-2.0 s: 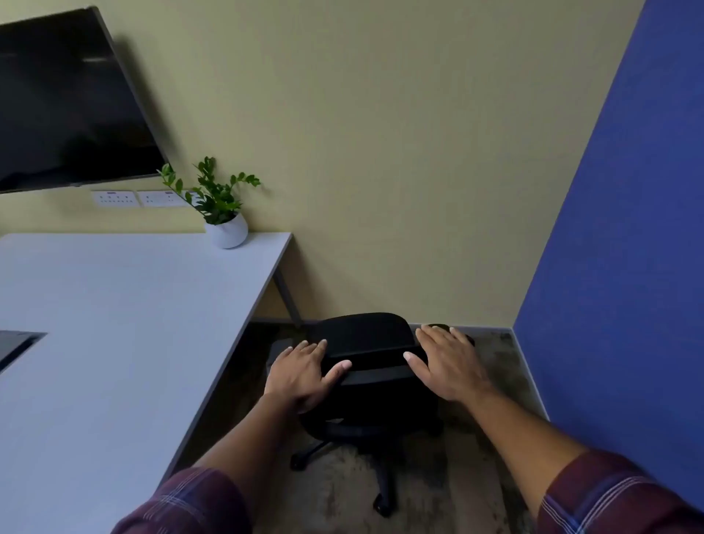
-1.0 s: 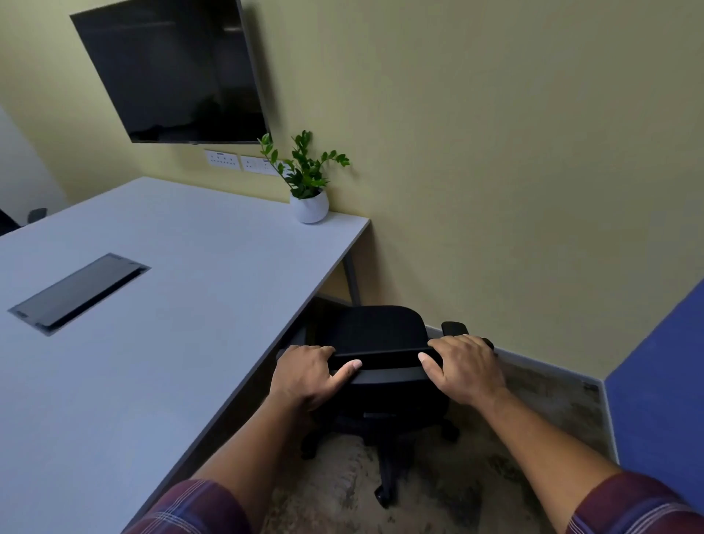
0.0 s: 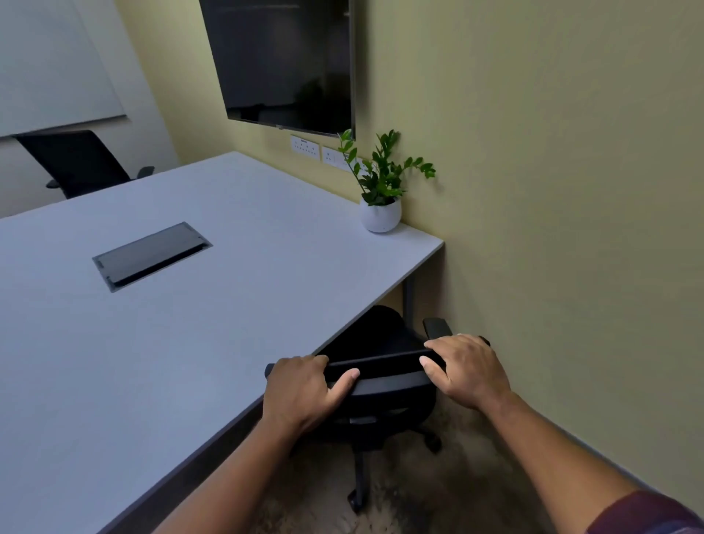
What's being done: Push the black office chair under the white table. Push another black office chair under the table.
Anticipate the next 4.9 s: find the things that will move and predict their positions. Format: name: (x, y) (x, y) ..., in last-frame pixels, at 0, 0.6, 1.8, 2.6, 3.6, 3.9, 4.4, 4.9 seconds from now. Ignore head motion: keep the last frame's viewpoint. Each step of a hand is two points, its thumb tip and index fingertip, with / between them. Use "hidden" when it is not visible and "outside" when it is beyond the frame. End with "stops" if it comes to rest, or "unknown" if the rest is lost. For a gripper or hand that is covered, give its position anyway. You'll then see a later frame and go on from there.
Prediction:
black office chair: (374, 394) (382, 329) (409, 286) (400, 298) stops
left hand: (356, 369)/(317, 385) (375, 319)/(346, 339) (389, 275)/(365, 298) (357, 292)/(308, 290) outside unknown
right hand: (427, 357)/(433, 347) (422, 296)/(421, 288) (416, 255)/(410, 250) (382, 255)/(365, 237) outside outside unknown

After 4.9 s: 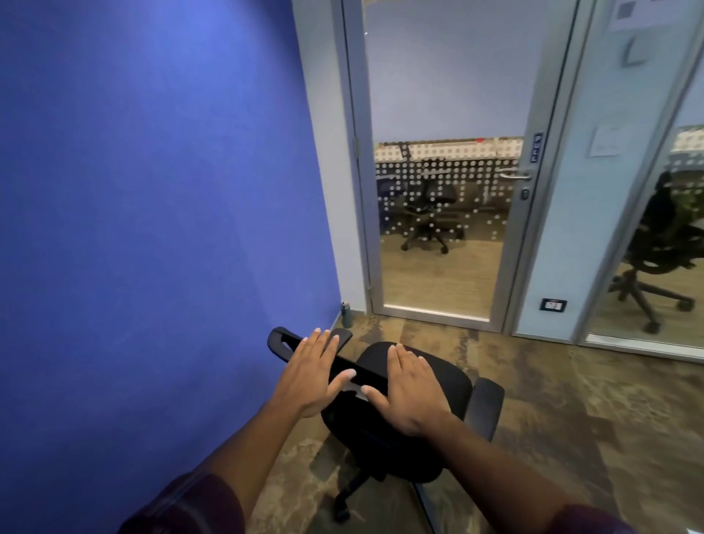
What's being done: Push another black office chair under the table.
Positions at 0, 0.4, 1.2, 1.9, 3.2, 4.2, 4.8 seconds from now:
black office chair: (380, 424) (381, 409) (389, 436) outside outside outside outside
left hand: (351, 371)/(333, 336) (340, 359)/(327, 346) (354, 404)/(341, 399) outside/(326, 526) outside unknown
right hand: (361, 387)/(390, 347) (350, 399)/(377, 368) (390, 447)/(415, 410) outside unknown

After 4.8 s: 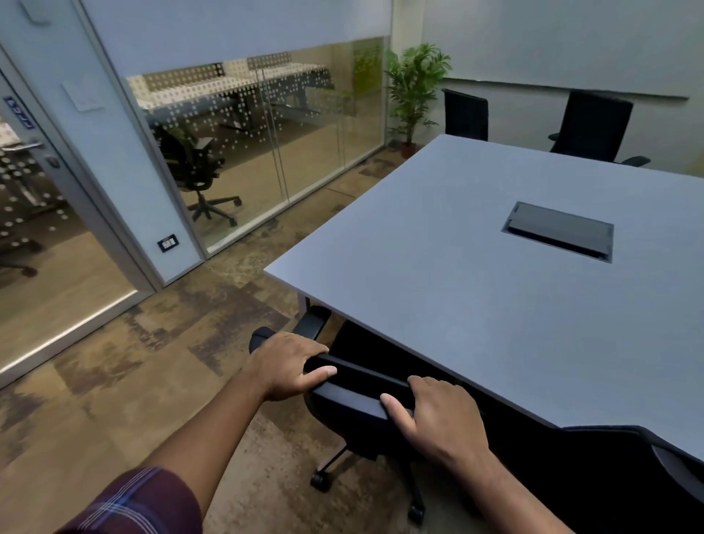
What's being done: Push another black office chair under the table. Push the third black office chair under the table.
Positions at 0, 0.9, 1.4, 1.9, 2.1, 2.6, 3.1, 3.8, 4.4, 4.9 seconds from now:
black office chair: (363, 410) (360, 352) (356, 340) (354, 339) (401, 388) (401, 388) hidden hidden hidden hidden
left hand: (335, 362)/(326, 350) (350, 305)/(336, 307) (355, 295)/(335, 298) (356, 296)/(349, 287) (347, 285)/(346, 260) (288, 221)/(280, 204) (242, 196)/(230, 176) (236, 168)/(230, 154) (286, 140)/(283, 129) (320, 125)/(319, 116)
right hand: (385, 393)/(416, 406) (383, 328)/(411, 350) (392, 316)/(416, 339) (379, 308)/(407, 307) (352, 283)/(379, 281) (310, 224)/(334, 216) (272, 202)/(293, 189) (255, 168)/(274, 158) (299, 141)/(315, 135) (331, 124)/(345, 119)

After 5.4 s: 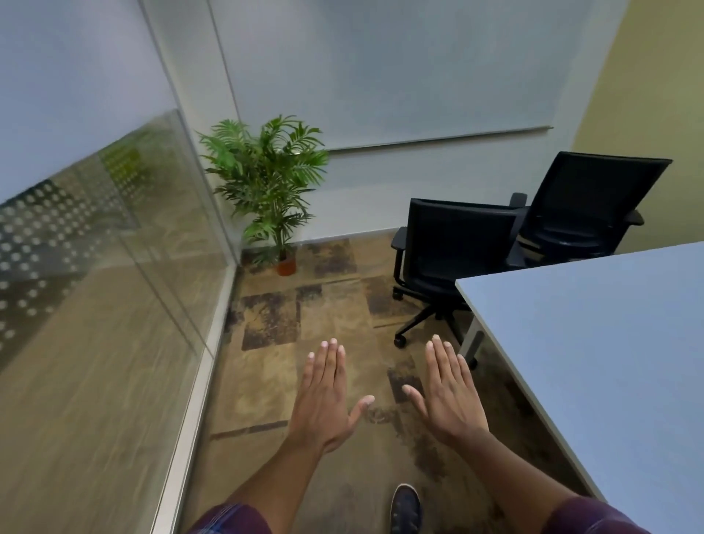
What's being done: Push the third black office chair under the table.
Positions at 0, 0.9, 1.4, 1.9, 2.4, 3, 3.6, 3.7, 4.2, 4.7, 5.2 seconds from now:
black office chair: (453, 255) (453, 255) (453, 255) (450, 236) (450, 235) (444, 235) (445, 229) (445, 229) (454, 226) (477, 221) (497, 214)
left hand: (370, 389)/(338, 344) (407, 237)/(393, 216) (435, 200)/(427, 184) (452, 198)/(433, 208) (446, 198)/(434, 204) (427, 196)/(422, 200) (425, 186)/(428, 193) (424, 185)/(428, 193) (437, 183)/(440, 190) (464, 181)/(470, 188) (490, 179)/(496, 185)
right hand: (406, 379)/(430, 341) (428, 233)/(447, 218) (451, 199)/(474, 188) (481, 197)/(495, 212) (478, 195)/(496, 215) (459, 198)/(472, 219) (448, 194)/(456, 216) (446, 193)/(453, 215) (452, 191)/(456, 212) (467, 185)/(468, 205) (482, 178)/(479, 193)

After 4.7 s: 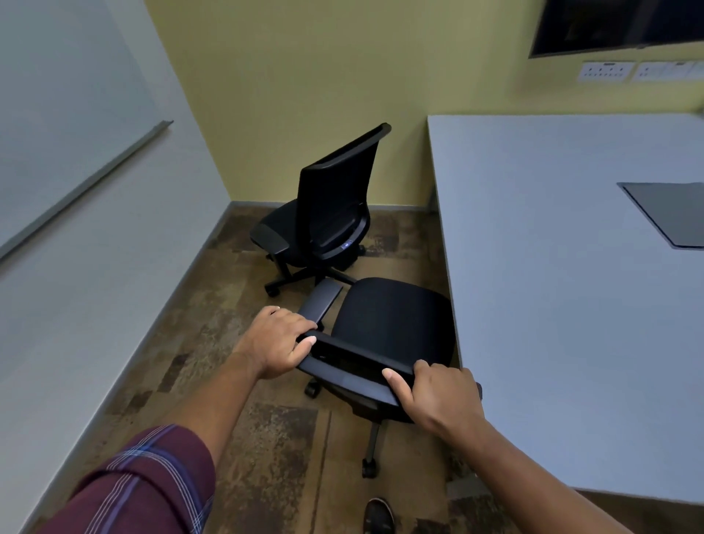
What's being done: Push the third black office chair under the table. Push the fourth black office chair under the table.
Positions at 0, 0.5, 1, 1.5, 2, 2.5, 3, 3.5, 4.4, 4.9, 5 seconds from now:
black office chair: (374, 358) (383, 326) (385, 295) (392, 281) (406, 272) (403, 271) (401, 270) (405, 266) (394, 230) stops
left hand: (311, 335)/(313, 327) (328, 288)/(332, 284) (347, 249)/(353, 248) (372, 230)/(381, 232) (392, 222)/(400, 225) (401, 227)/(410, 230) (414, 227)/(423, 231) (425, 225)/(433, 232) (418, 211)/(440, 192) (422, 158)/(433, 135) (420, 147)/(426, 125)
right hand: (389, 368)/(421, 392) (379, 324)/(410, 354) (368, 282)/(390, 314) (382, 263)/(396, 302) (391, 257)/(409, 293) (394, 258)/(406, 297) (407, 259)/(414, 293) (415, 258)/(424, 295) (403, 225)/(454, 246) (425, 166)/(461, 165) (424, 152)/(457, 151)

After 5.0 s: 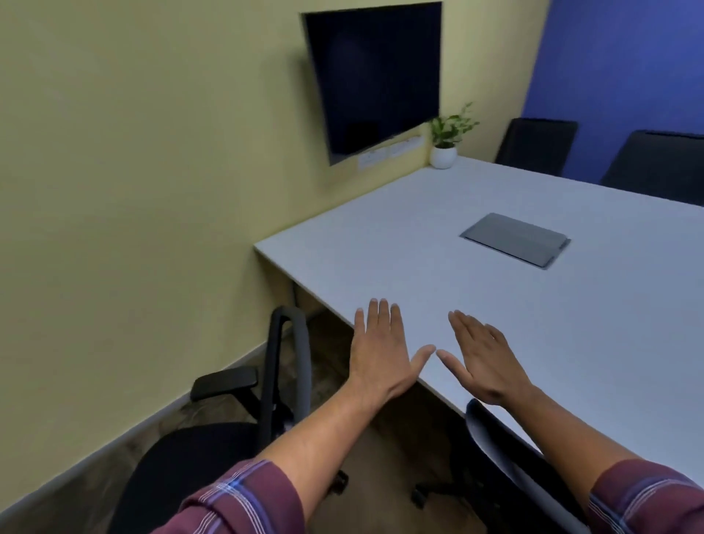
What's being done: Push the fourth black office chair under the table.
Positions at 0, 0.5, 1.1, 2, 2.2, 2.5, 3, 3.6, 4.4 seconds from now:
black office chair: (242, 424) (242, 424) (248, 453) (255, 447) (258, 445) (263, 446) (273, 440) (282, 377) (281, 306)
left hand: (436, 345)/(394, 303) (346, 338)/(291, 318) (323, 402)/(248, 412) (323, 441)/(260, 444) (320, 452)/(261, 444) (306, 461)/(259, 443) (276, 433)/(257, 414) (247, 371)/(241, 372) (232, 291)/(234, 298)
right hand: (446, 348)/(455, 315) (332, 314)/(326, 290) (274, 366)/(259, 347) (305, 372)/(305, 363) (312, 376)/(319, 370) (321, 384)/(330, 375) (330, 382)/(343, 374) (316, 359)/(339, 361) (287, 315)/(312, 320)

